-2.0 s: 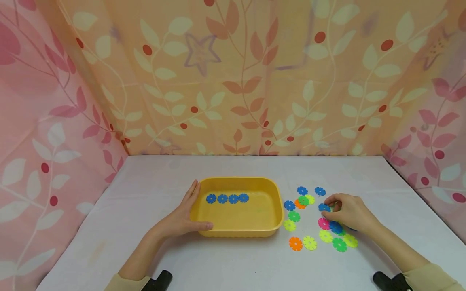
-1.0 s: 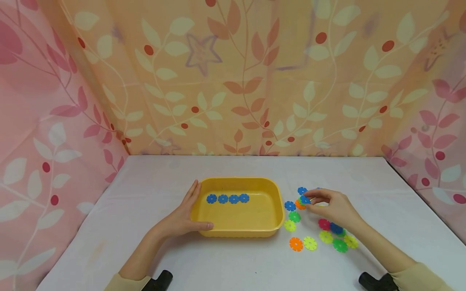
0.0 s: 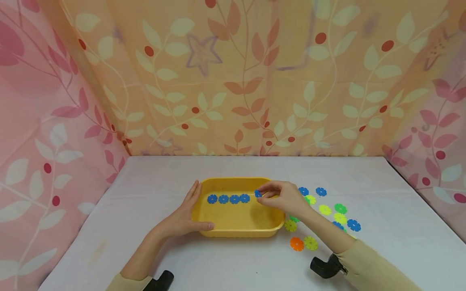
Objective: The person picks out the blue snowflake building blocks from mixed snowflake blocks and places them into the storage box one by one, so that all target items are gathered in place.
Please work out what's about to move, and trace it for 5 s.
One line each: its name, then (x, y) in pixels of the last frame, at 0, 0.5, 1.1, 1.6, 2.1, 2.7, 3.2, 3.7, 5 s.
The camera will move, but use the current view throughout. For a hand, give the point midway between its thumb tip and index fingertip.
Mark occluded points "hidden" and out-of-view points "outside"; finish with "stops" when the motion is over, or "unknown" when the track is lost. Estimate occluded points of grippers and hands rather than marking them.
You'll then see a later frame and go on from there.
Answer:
right hand: (257, 198) (253, 199) (253, 200) (256, 201) (253, 198) (271, 191) (296, 195) (297, 204) (294, 208)

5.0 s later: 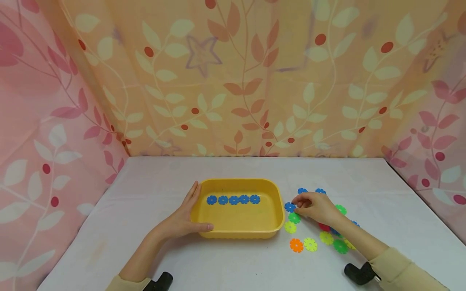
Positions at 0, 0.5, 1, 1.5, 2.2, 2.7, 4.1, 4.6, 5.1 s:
blue snowflake block: (291, 207) (291, 207) (293, 196) (255, 197) (218, 224) (209, 223) stops
right hand: (293, 209) (294, 209) (296, 200) (259, 201) (220, 226) (211, 226) (217, 210) (273, 192) (313, 207)

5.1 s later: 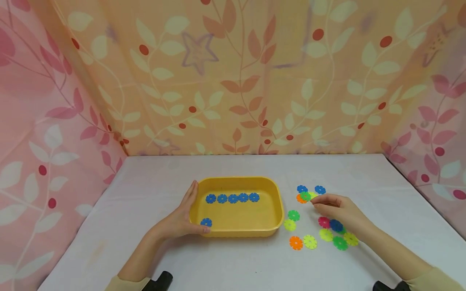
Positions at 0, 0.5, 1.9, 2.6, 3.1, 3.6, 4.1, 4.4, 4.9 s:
blue snowflake block: (336, 226) (336, 225) (325, 221) (324, 221) (317, 217) (303, 210) (271, 207) (252, 208) (227, 214)
right hand: (313, 204) (334, 221) (325, 226) (324, 226) (318, 221) (304, 214) (272, 210) (253, 211) (228, 217)

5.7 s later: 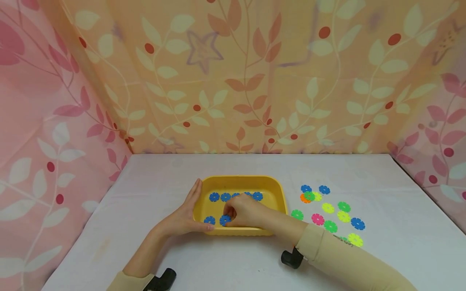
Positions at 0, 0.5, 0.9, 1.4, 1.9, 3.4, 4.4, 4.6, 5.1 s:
right hand: (223, 224) (224, 224) (223, 223) (222, 221) (226, 201) (325, 189) stops

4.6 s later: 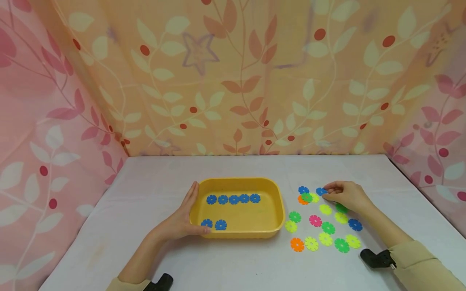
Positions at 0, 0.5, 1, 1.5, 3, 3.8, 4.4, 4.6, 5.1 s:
blue snowflake block: (321, 192) (320, 191) (307, 189) (281, 193) (237, 226) stops
right hand: (324, 194) (324, 194) (312, 192) (284, 196) (239, 227) (237, 226) (247, 201) (265, 188) (302, 182)

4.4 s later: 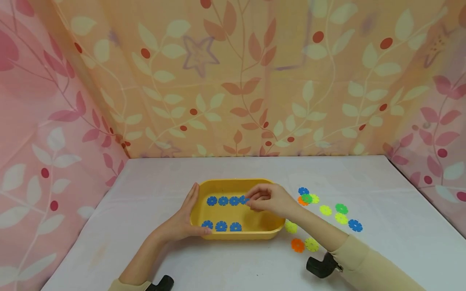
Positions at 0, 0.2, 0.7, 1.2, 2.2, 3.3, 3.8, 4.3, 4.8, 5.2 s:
blue snowflake block: (303, 191) (303, 191) (303, 191) (303, 191) (304, 191) (304, 191) (299, 188) (289, 188) (264, 198) (248, 213)
right hand: (247, 202) (265, 189) (302, 183) (304, 189) (305, 193) (306, 193) (301, 190) (291, 190) (266, 200) (250, 214)

